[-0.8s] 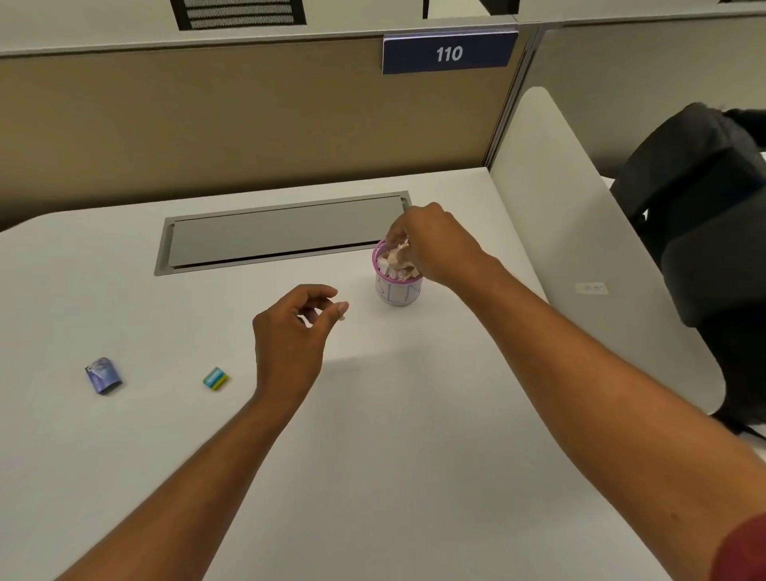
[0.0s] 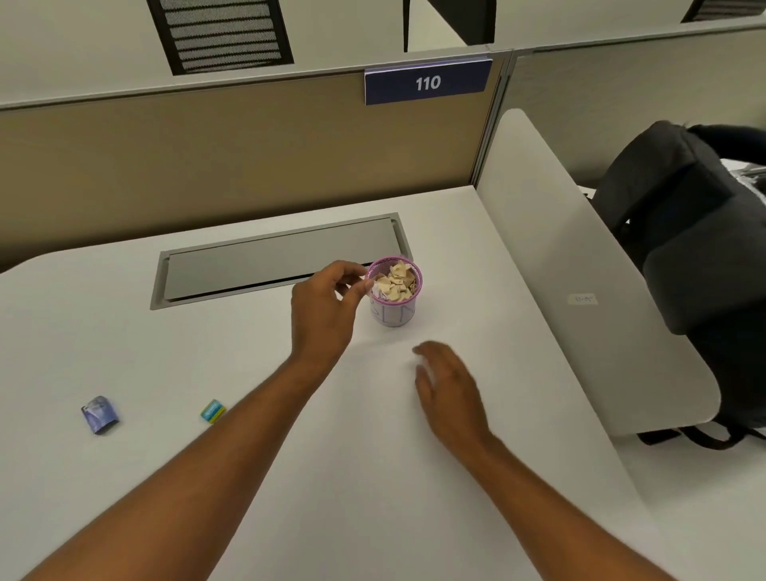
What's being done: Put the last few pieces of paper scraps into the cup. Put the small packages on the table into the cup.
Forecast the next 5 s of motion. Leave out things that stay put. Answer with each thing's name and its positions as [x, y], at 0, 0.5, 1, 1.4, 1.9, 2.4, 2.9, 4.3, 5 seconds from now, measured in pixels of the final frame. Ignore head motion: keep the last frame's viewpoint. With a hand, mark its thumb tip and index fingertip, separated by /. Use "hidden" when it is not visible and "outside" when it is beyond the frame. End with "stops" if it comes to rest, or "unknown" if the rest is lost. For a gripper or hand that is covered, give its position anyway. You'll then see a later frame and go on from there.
striped green, yellow and blue package: [213, 412] [213, 412] [213, 412] [240, 405] [379, 269] [380, 273] [382, 276] [382, 276] hidden
small blue-purple package: [99, 414] [99, 414] [99, 414] [99, 414] [99, 414] [99, 414] [99, 414] [232, 339] [397, 284]
left hand: [368, 279]/[363, 272] [382, 262]/[380, 254] [292, 390]/[275, 366] [231, 415]/[242, 394] [387, 275]/[380, 264] [389, 273]/[386, 266] [247, 345]/[239, 327] [239, 347]/[232, 333] [400, 289]/[399, 278]
right hand: [426, 369]/[418, 352] [403, 392]/[406, 371] [397, 397]/[402, 368] [388, 400]/[393, 360] stops

